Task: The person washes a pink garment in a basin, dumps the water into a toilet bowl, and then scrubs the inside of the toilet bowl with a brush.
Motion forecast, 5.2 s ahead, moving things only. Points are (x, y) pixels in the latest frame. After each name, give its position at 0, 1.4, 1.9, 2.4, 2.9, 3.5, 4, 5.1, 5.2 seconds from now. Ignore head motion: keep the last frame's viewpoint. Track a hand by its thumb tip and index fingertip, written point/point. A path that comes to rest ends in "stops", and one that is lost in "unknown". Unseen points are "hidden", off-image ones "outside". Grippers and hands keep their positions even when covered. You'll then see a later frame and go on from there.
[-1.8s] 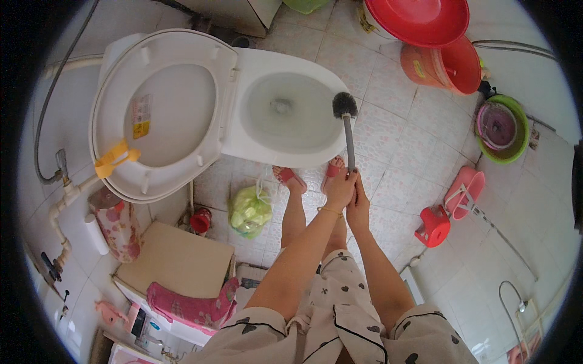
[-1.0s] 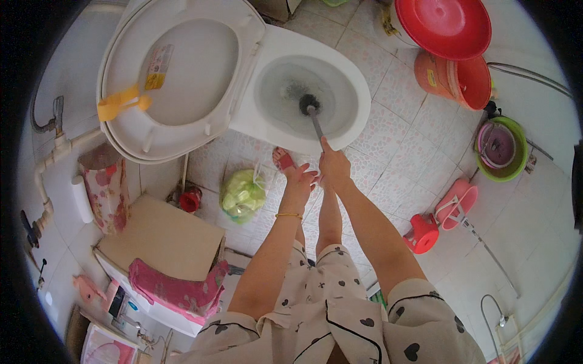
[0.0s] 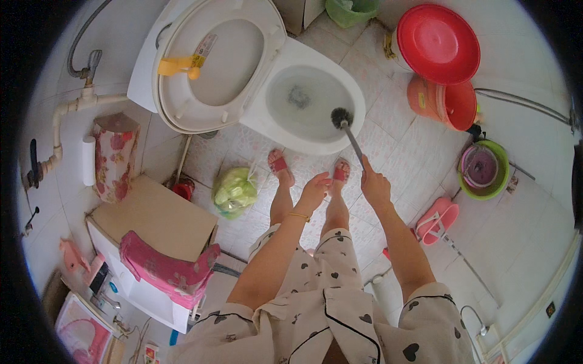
toilet brush with gray handle: (350, 136) (339, 158) (357, 108) (363, 128) (333, 131) (363, 127) (343, 55) (270, 29) hidden
left hand: (316, 172)/(329, 174) (363, 213)/(362, 201) (372, 211)/(372, 199) (369, 203)/(368, 188) (368, 208)/(366, 193) (359, 199)/(358, 185) (351, 131)/(348, 120) (342, 94)/(335, 85) (339, 97)/(330, 88)
right hand: (363, 175)/(364, 155) (366, 184)/(359, 169) (386, 131)/(376, 114) (402, 169)/(397, 152) (375, 165)/(369, 148) (386, 140)/(378, 129) (369, 65)/(356, 62) (301, 25)/(299, 27) (318, 39)/(313, 40)

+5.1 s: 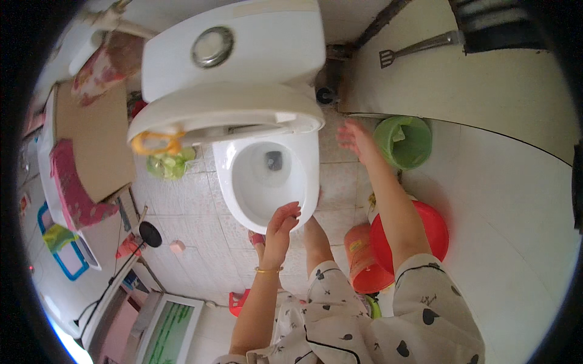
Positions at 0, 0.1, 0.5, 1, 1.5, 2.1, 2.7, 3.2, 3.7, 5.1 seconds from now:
pink patterned cloth: (75, 189) (75, 189) (75, 189) (75, 189) (76, 185) (115, 340) (142, 357) (152, 360) (145, 334) (164, 272)
left hand: (292, 218)/(297, 205) (286, 220)/(290, 205) (225, 248)/(221, 228) (158, 284)/(153, 270) (149, 286)/(147, 274) (122, 300)/(114, 288) (153, 344)/(152, 338) (159, 342)/(154, 337) (157, 320)/(157, 316) (178, 264)/(178, 257)
right hand: (346, 123)/(345, 119) (337, 153)/(336, 144) (234, 251)/(226, 236) (133, 229)/(131, 206) (113, 182)/(113, 161) (121, 305)/(129, 308) (126, 320)/(128, 317) (151, 338)/(158, 336) (151, 319)/(149, 312) (180, 248)/(171, 239)

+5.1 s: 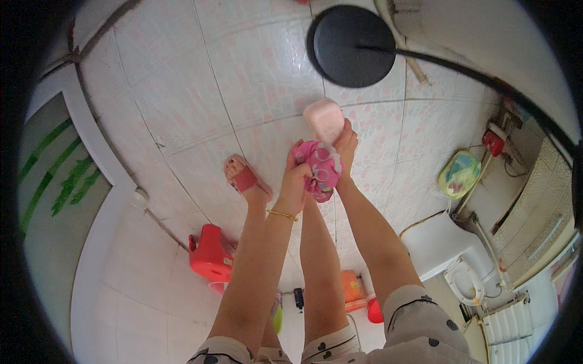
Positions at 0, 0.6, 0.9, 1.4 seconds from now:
pink patterned cloth: (319, 168) (307, 28) (284, 41) (290, 194)
pale pink soap box: (324, 119) outside outside hidden
left hand: (311, 170)/(307, 143) (289, 31)/(288, 7) (273, 45)/(268, 22) (244, 238)/(208, 116)
right hand: (322, 138)/(347, 120) outside outside (346, 194)/(330, 134)

